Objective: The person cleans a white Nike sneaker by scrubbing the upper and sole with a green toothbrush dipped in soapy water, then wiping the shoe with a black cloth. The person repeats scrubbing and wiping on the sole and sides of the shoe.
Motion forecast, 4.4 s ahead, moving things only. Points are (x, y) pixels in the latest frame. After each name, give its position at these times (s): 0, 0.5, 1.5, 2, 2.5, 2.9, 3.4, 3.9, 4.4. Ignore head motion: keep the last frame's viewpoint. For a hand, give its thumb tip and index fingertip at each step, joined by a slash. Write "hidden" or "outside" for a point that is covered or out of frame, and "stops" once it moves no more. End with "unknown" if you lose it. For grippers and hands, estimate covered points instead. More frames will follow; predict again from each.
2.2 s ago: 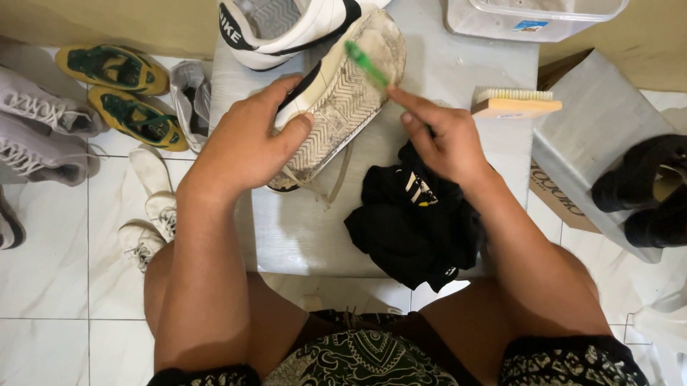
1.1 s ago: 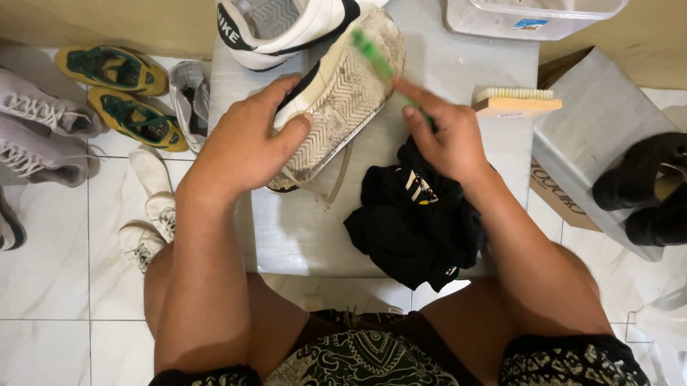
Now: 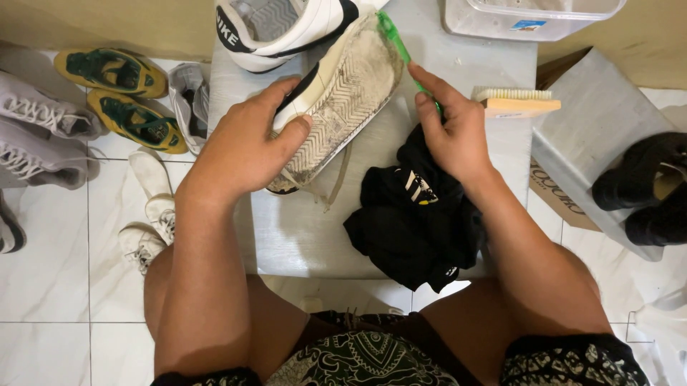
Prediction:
green toothbrush: (411, 66) (393, 85) (401, 76) (410, 72) (427, 73) (428, 75) (418, 78) stops
right hand: (423, 97)/(413, 68) (407, 114)/(395, 88) (411, 109)/(403, 76) (418, 106)/(414, 74) (434, 103)/(428, 72) (433, 104)/(430, 73) (428, 109)/(420, 80) (430, 107)/(423, 80) (428, 105)/(421, 69)

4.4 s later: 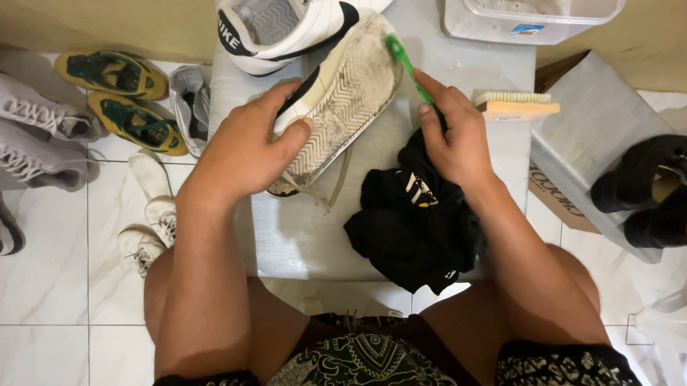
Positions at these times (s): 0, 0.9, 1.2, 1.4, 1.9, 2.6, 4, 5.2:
green toothbrush: (418, 84) (420, 81) (410, 93) (414, 89) (394, 111) (388, 112) (600, 4) (592, 12)
right hand: (427, 108)/(420, 72) (430, 103)/(421, 73) (418, 112)/(407, 86) (421, 108)/(411, 80) (406, 127)/(392, 110) (407, 130)/(386, 110) (665, 22)/(612, 7) (608, 27)/(601, 11)

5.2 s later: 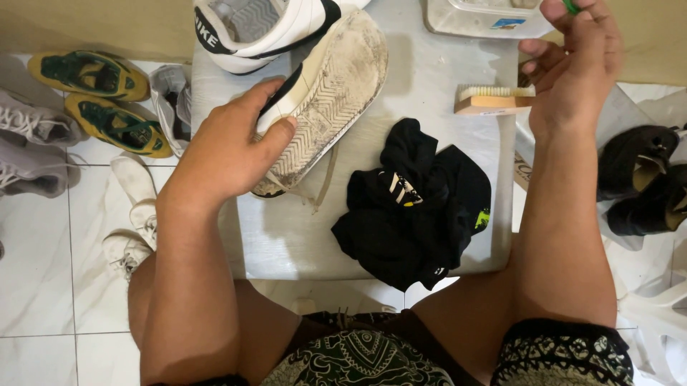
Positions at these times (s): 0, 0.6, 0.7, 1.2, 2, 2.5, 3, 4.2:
green toothbrush: (568, 4) (558, 4) (570, 0) outside (546, 0) outside outside (491, 38)
right hand: (584, 18)/(577, 3) (589, 20)/(569, 7) (603, 16)/(583, 3) (610, 15)/(579, 8) (611, 13)/(576, 10) (627, 19)/(596, 6) (605, 14)/(576, 5) (470, 70)/(469, 62)

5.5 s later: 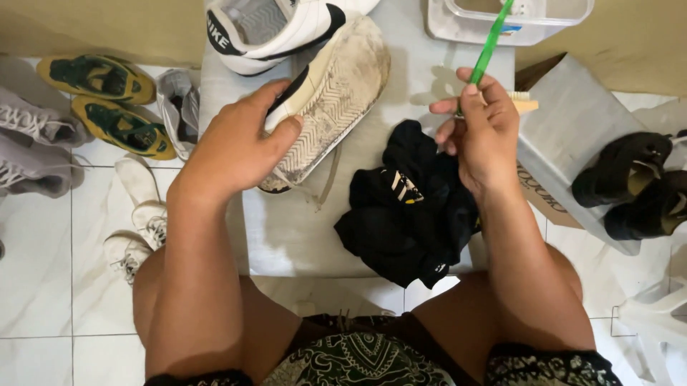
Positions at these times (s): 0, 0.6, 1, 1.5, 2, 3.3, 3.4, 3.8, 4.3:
white Nike sneaker with dirty sole: (323, 106) (323, 108) (326, 106) (325, 107) (324, 106) (324, 108) (325, 110) (334, 130) (334, 130)
green toothbrush: (487, 51) (405, 79) (384, 95) (376, 107) (383, 100) (378, 101) (375, 111) (384, 119) (390, 117)
left hand: (295, 119)/(288, 77) (295, 123)/(288, 81) (298, 124)/(289, 83) (297, 124)/(288, 83) (296, 123)/(287, 82) (295, 124)/(290, 82) (294, 127)/(290, 83) (305, 143)/(311, 105) (307, 143)/(310, 102)
right hand: (469, 83)/(459, 75) (425, 98)/(437, 129) (411, 108)/(414, 117) (404, 117)/(394, 105) (409, 112)/(400, 100) (407, 113)/(398, 101) (403, 119)/(397, 106) (413, 111)/(405, 106) (403, 111)/(410, 110)

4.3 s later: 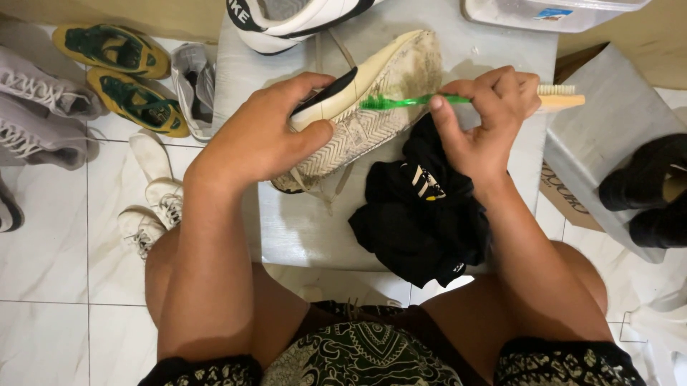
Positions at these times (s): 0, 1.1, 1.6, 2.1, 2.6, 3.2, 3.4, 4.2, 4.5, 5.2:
white Nike sneaker with dirty sole: (359, 112) (361, 124) stops
green toothbrush: (419, 101) (422, 107) (419, 113) (416, 117) (410, 119) (413, 132) (420, 123) (421, 121) (413, 133) (417, 129)
left hand: (330, 125)/(334, 80) (331, 137)/(343, 89) stops
right hand: (433, 95)/(441, 93) (438, 98)/(441, 99) (434, 100)/(439, 106) (429, 104)/(435, 106) (426, 106)/(429, 106) (427, 114)/(433, 117) (434, 105)/(440, 113) (436, 102)/(444, 111) (430, 111)/(436, 119) (432, 108)/(437, 117)

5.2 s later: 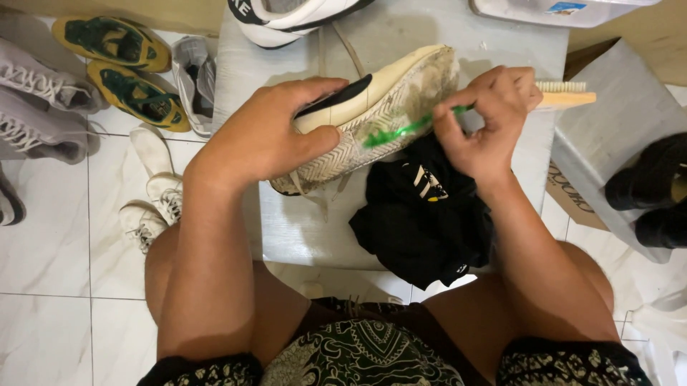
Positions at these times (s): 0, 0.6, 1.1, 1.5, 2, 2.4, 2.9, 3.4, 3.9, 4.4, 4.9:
green toothbrush: (421, 123) (417, 128) (429, 108) (418, 121) (424, 113) (417, 119) (416, 119) (431, 103) (422, 115) (412, 128) outside
right hand: (437, 102)/(442, 111) (432, 105)/(438, 115) (448, 93)/(453, 100) (436, 101)/(440, 108) (443, 97)/(448, 105) (436, 99)/(440, 104) (438, 102)/(434, 111) (449, 90)/(455, 97) (438, 100)/(442, 105) (428, 109)/(434, 115) (621, 12)/outside

